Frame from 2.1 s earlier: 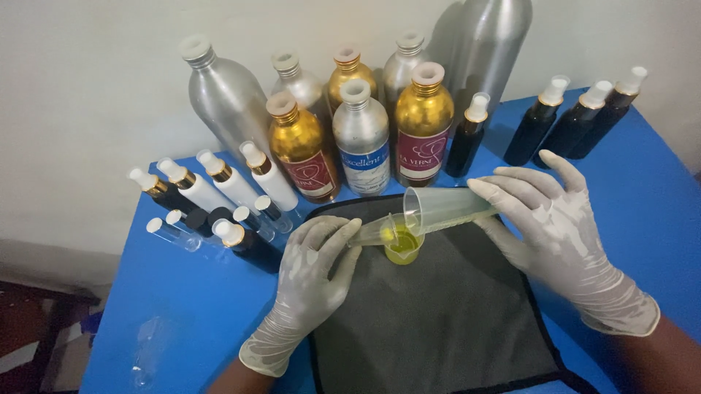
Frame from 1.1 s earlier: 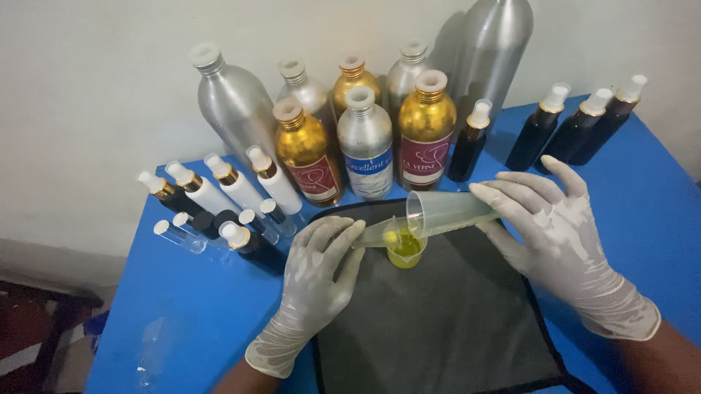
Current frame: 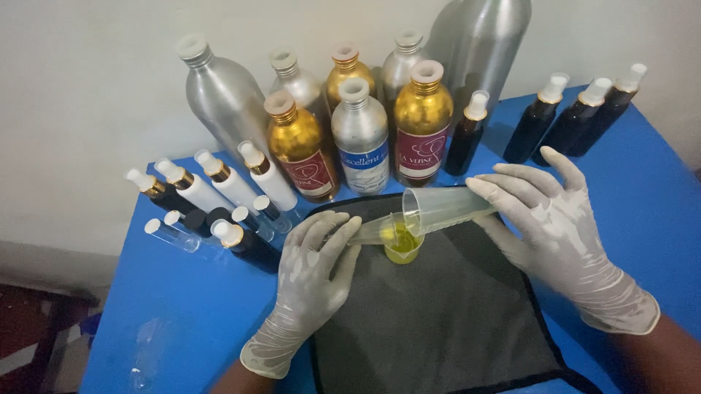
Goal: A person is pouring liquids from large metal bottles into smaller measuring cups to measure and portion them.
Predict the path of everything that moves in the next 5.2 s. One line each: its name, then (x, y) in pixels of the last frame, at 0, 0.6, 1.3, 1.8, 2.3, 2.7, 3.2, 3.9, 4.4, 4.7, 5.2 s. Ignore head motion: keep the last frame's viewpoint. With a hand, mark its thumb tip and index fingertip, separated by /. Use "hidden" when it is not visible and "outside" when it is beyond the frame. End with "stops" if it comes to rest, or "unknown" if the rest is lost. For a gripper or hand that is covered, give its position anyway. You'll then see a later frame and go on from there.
right hand: (475, 220)/(471, 183) (476, 221)/(472, 184) (478, 223)/(471, 185) (476, 220)/(470, 184) (476, 221)/(470, 184) (477, 219)/(469, 183) (479, 218)/(472, 183) (480, 215)/(473, 181) (479, 214)/(472, 184) (482, 214)/(471, 184) (488, 207)/(477, 180)

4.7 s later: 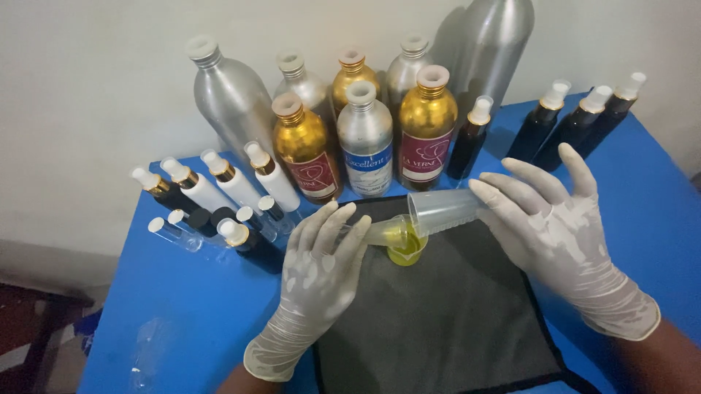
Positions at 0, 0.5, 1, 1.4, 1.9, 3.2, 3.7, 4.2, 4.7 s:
small conical glass measuring cup: (382, 232) (380, 235) (380, 232) (380, 229) (379, 230) (382, 226) (366, 220) (362, 224) (356, 227)
large conical plastic measuring cup: (456, 208) (454, 207) (454, 207) (450, 206) (455, 209) (458, 205) (534, 146) (537, 140) (562, 136)
left hand: (361, 249)/(366, 219) (361, 250)/(366, 217) (358, 249)/(364, 218) (362, 247)/(365, 217) (361, 247)/(363, 217) (369, 252)/(365, 218) (365, 247)/(358, 221) (367, 248)/(358, 224) (358, 252)/(346, 226)
right hand: (485, 215)/(474, 185) (490, 209)/(480, 181) (490, 209)/(482, 179) (486, 211)/(479, 181) (493, 212)/(485, 182) (479, 234)/(481, 189) (512, 191)/(526, 159) (513, 179)/(536, 156) (535, 177)/(559, 154)

